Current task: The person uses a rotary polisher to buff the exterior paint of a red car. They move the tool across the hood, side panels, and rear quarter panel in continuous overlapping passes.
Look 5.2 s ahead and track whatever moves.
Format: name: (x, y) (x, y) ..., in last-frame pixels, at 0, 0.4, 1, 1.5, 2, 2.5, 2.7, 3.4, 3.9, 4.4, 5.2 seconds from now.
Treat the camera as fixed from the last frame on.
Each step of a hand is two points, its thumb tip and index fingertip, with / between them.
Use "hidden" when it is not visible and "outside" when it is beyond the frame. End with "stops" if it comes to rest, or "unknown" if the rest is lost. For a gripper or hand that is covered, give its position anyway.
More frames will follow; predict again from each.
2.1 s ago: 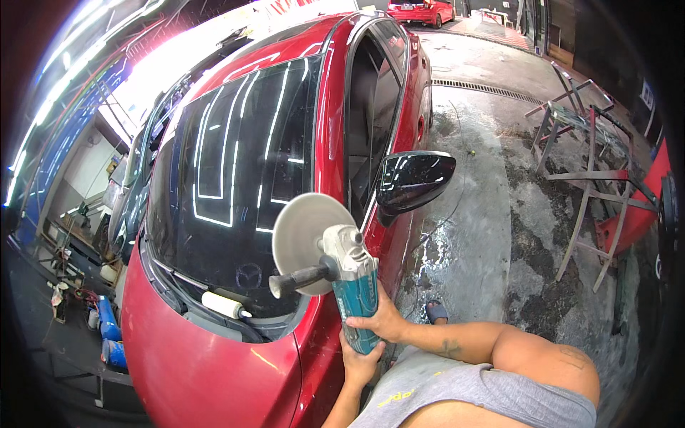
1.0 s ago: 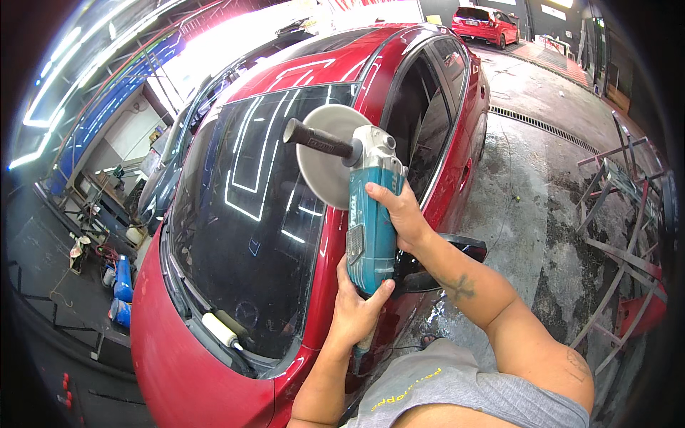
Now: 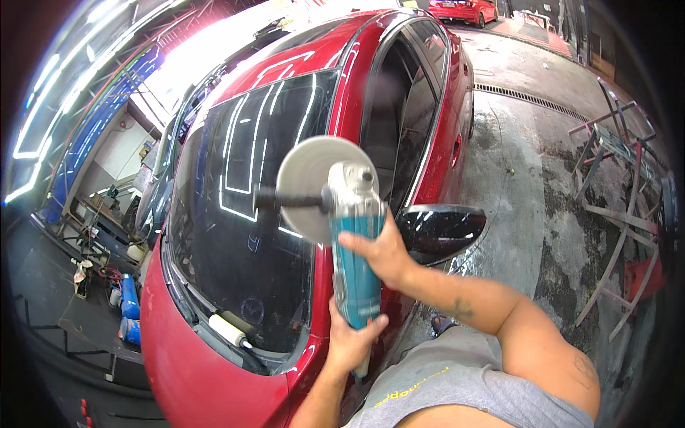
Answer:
teal rotary polisher with round pad: (354, 219) (354, 140) (342, 296) (358, 186) (373, 100) (353, 220) (344, 272) (346, 241) (354, 107) (356, 268) (328, 389)
left hand: (387, 318)/(351, 295) (393, 238)/(353, 220) (364, 383)/(330, 353) (391, 293)/(345, 262) (406, 182)/(353, 169) (384, 321)/(340, 293) (370, 364)/(331, 334) (372, 343)/(338, 316) (395, 176)/(363, 174) (387, 355)/(346, 329) outside/(313, 422)
right hand: (342, 238)/(363, 205) (340, 144)/(354, 132) (328, 323)/(357, 276) (348, 195)/(361, 174) (362, 94)/(360, 95) (343, 240)/(364, 208) (331, 300)/(356, 254) (329, 266)/(354, 230) (342, 102)/(345, 98) (345, 289)/(355, 257) (318, 417)/(322, 385)

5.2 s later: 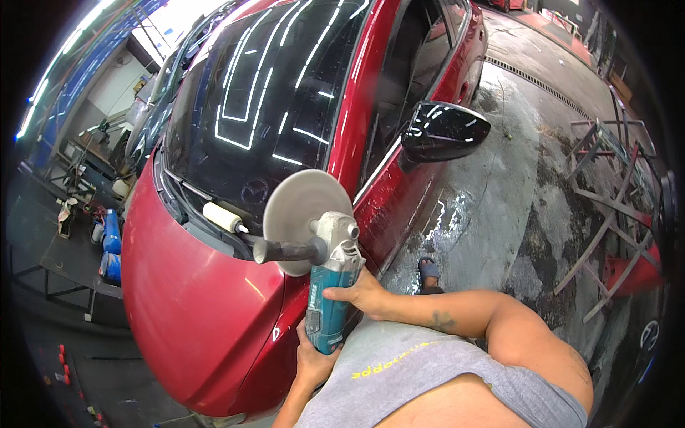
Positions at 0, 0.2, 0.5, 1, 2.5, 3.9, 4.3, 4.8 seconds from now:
teal rotary polisher with round pad: (333, 267) (349, 219) (375, 95) (357, 187) (377, 220) (382, 221) (374, 230) (352, 269)
left hand: (342, 342)/(309, 316) (363, 305)/(327, 275) (404, 186)/(361, 159) (379, 281)/(341, 251) (372, 310)/(335, 272) (378, 311)/(336, 268) (366, 325)/(328, 283) (347, 352)/(309, 313)
right hand: (324, 292)/(327, 260) (339, 239)/(346, 208) (370, 96)/(370, 89) (344, 205)/(349, 180) (379, 239)/(366, 231) (384, 234)/(366, 234) (377, 253)/(359, 250) (351, 287)/(338, 279)

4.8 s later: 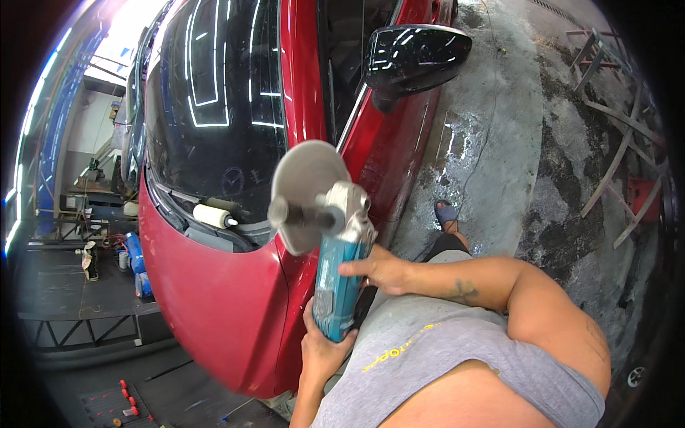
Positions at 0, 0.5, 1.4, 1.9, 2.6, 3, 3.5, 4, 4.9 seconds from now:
teal rotary polisher with round pad: (342, 242) (350, 205) (340, 250) (299, 325) (299, 328) (323, 273) (304, 322) (290, 347) (299, 344)
left hand: (356, 331)/(309, 298) (368, 307)/(324, 274) (347, 336)/(308, 303) (309, 386)/(274, 359) (310, 389)/(275, 361) (333, 356)/(294, 321) (313, 383)/(280, 359) (301, 399)/(271, 376) (313, 400)/(281, 376)
right hand: (340, 268)/(331, 255) (356, 233)/(348, 227) (339, 283)/(331, 272) (299, 359)/(300, 341) (291, 357)/(293, 335) (319, 302)/(317, 286) (302, 355)/(298, 337) (286, 378)/(287, 360) (291, 375)/(294, 360)

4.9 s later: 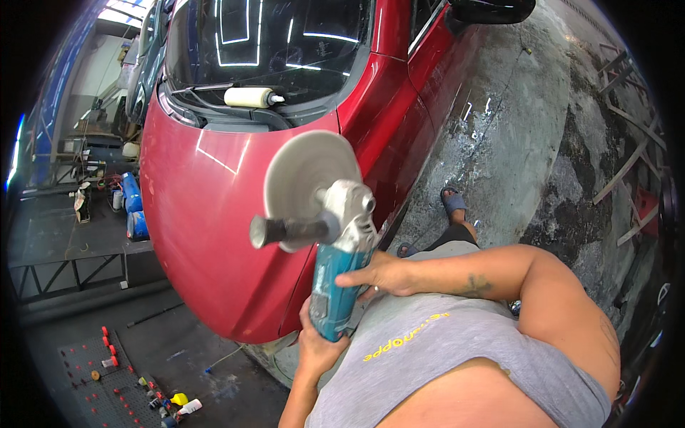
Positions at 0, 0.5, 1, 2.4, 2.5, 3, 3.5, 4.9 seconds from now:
teal rotary polisher with round pad: (342, 245) (343, 228) (412, 79) (422, 115) (408, 124) (369, 179) (446, 90) (333, 182)
left hand: (346, 330)/(308, 294) (340, 318)/(303, 280) (423, 204)/(376, 156) (427, 236)/(383, 185) (414, 246)/(369, 198) (390, 279)/(350, 244) (491, 190)/(444, 158) (349, 193)/(378, 163)
right hand: (337, 279)/(332, 267) (340, 264)/(331, 246) (411, 97)/(401, 95) (436, 140)/(418, 136) (418, 157)/(401, 151) (364, 241)/(372, 193) (473, 157)/(459, 121) (413, 209)/(386, 154)

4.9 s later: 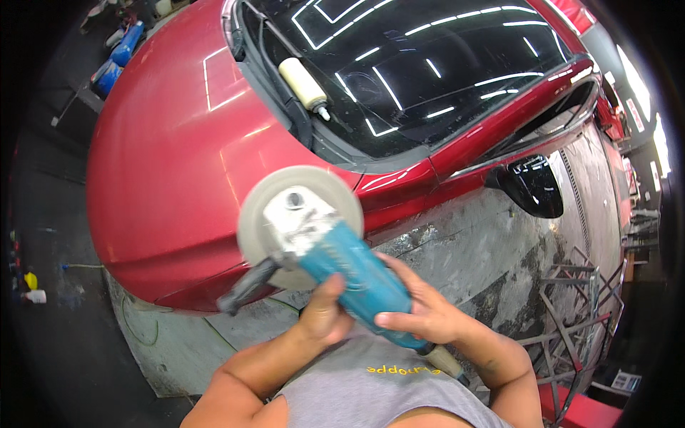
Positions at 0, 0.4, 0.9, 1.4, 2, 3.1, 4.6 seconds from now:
teal rotary polisher with round pad: (324, 248) (377, 255) (415, 242) (478, 187) (485, 187) (583, 112) (598, 105)
left hand: (339, 277)/(363, 253) (393, 289)/(410, 265) (431, 277)/(438, 263) (502, 216)/(498, 202) (520, 214)/(506, 192) (589, 126)/(580, 127) (601, 110)/(594, 107)
right hand: (380, 325)/(379, 257) (415, 353)/(431, 277) (416, 333)/(445, 278) (455, 271)/(470, 254) (496, 269)/(507, 240) (557, 167)/(550, 163) (598, 156)/(590, 140)

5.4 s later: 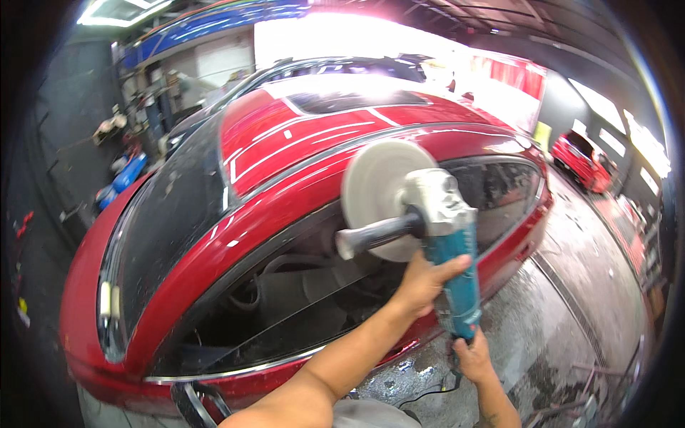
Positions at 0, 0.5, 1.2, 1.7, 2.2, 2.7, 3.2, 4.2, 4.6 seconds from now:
teal rotary polisher with round pad: (441, 229) (327, 296) (331, 287) (457, 214) (517, 188) (515, 164) (446, 183) (500, 199) (446, 225)
left hand: (463, 259)/(458, 247) (354, 326)/(359, 273) (354, 319)/(358, 267) (485, 234)/(478, 221) (537, 201)/(528, 198) (531, 172)/(526, 176) (451, 202)/(451, 182) (524, 211)/(515, 206) (480, 244)/(461, 211)
right hand: (449, 342)/(457, 322) (421, 369)/(418, 314) (423, 347)/(410, 320) (505, 282)/(484, 279) (541, 245)/(524, 253) (547, 223)/(530, 235) (501, 264)/(479, 240) (532, 255)/(513, 251) (498, 280)/(484, 251)

